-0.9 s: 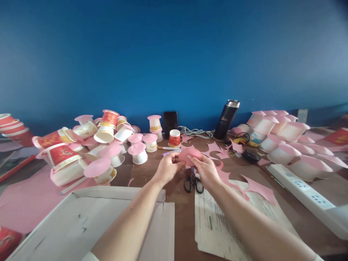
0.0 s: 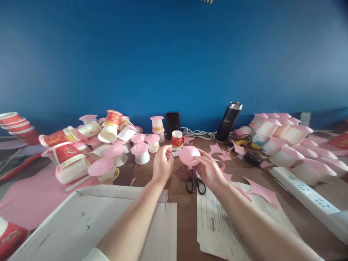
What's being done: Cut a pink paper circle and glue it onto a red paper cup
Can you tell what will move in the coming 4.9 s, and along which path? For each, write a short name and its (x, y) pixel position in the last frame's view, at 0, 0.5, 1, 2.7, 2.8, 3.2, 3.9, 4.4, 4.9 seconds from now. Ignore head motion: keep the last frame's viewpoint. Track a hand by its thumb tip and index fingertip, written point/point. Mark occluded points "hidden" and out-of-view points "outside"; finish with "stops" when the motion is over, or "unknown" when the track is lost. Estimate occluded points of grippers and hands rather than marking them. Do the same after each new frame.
pink paper circle: (189, 155) (187, 158) (188, 159) (181, 149) (177, 147) (173, 148) (183, 157) (189, 158) (193, 154)
left hand: (172, 152)/(174, 147) (182, 154)/(185, 155) (187, 159)/(187, 158) (178, 152)/(177, 155) (176, 150)/(174, 152) (172, 150)/(170, 149) (180, 154)/(179, 154) (170, 149)/(170, 148) (185, 140)/(173, 132)
right hand: (195, 156)/(193, 149) (194, 159)/(190, 149) (190, 158)/(187, 151) (189, 159)/(188, 152) (188, 160)/(189, 153) (184, 168)/(181, 165) (189, 158)/(186, 156) (194, 158)/(194, 156) (199, 156)/(198, 153)

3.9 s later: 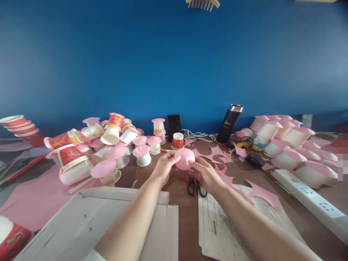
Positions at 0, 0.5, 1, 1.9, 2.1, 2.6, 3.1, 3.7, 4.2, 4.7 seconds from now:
pink paper circle: (184, 159) (188, 161) (191, 157) (194, 155) (196, 154) (192, 155) (190, 157) (191, 154) stops
red paper cup: (178, 141) (178, 141) (181, 139) (182, 171) (188, 172) (189, 175) (189, 175) (189, 175) hidden hidden
purple glue stick: (178, 156) (178, 156) (178, 156) (178, 156) (178, 156) (177, 155) (176, 142) (202, 160) (201, 161) (204, 156)
purple glue stick cap: (169, 157) (169, 157) (169, 157) (169, 157) (169, 157) (170, 157) (167, 149) (187, 164) (189, 170) (190, 168)
left hand: (182, 156)/(180, 156) (172, 151)/(171, 151) (186, 142)/(174, 134) (181, 174)/(172, 156) (185, 172)/(175, 152) (172, 159)/(174, 158) (172, 150)/(170, 147) (188, 170)/(190, 155) (194, 172)/(184, 171) (190, 168)/(180, 172)
right hand: (190, 160)/(187, 158) (195, 160)/(195, 158) (200, 158)/(199, 156) (204, 157)/(204, 155) (206, 157)/(206, 156) (202, 157)/(200, 153) (195, 161)/(191, 158) (201, 158)/(193, 157) (201, 156)/(196, 161) (210, 146)/(208, 153)

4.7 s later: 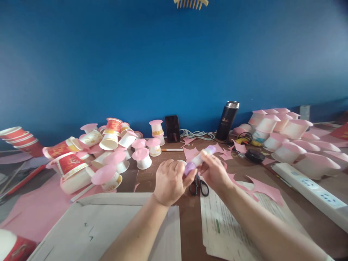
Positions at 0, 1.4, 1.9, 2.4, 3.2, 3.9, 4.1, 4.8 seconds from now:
purple glue stick: (203, 156) (203, 155) (199, 157) (197, 157) (196, 158) (201, 155) (198, 157) (196, 156)
purple glue stick cap: (189, 168) (156, 157) stops
left hand: (189, 169)/(180, 173) (190, 182)/(177, 156) (191, 179)/(183, 166) stops
right hand: (208, 146)/(206, 152) (197, 158)/(196, 156) (193, 162)/(192, 157) (190, 164)/(190, 153) (191, 167)/(188, 161) (192, 162)/(192, 155) (191, 162)/(191, 151) (191, 163)/(190, 152)

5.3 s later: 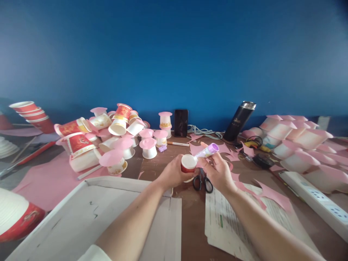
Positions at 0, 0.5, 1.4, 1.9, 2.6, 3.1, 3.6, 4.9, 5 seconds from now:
purple glue stick: (207, 152) (205, 152) (191, 152) (193, 152) (192, 149) (191, 151) (194, 151) (192, 155) (191, 152)
right hand: (200, 158)/(201, 146) (199, 156)/(199, 146) (188, 160)/(186, 153) (190, 160)/(189, 153) (190, 156)/(190, 148) (188, 160)/(187, 153) stops

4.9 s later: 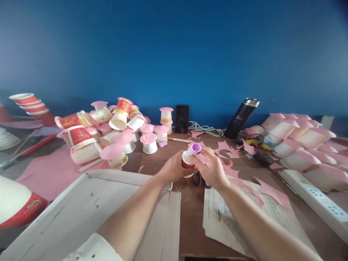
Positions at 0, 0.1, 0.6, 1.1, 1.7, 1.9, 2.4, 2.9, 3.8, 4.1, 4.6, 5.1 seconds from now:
purple glue stick: (192, 150) (192, 147) (192, 148) (192, 148) (192, 147) (193, 147) (203, 142) (192, 146) (195, 144) (207, 145) (204, 147) (194, 147)
right hand: (191, 157)/(190, 149) (191, 157)/(190, 151) (190, 155)/(190, 147) (189, 154)/(189, 147) (189, 154)/(190, 145) (189, 154)/(189, 148) (198, 150)/(199, 145) (189, 156)/(189, 150) (193, 153)/(192, 149) (204, 150)/(202, 148) (199, 155)/(200, 150) (191, 155)/(193, 150)

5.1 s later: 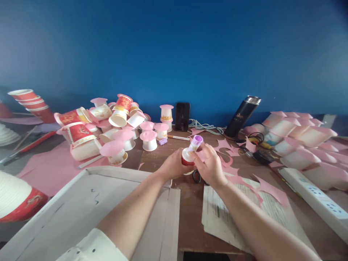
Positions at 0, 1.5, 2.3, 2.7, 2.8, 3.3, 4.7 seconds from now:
purple glue stick: (194, 144) (208, 139) (192, 146) (190, 145) (191, 144) (202, 141) (199, 138)
right hand: (191, 153)/(193, 147) (206, 143)/(200, 143) (192, 153)/(191, 146) (188, 153)/(187, 146) (190, 151)/(189, 145) (198, 147)/(198, 143) (194, 145)/(194, 141)

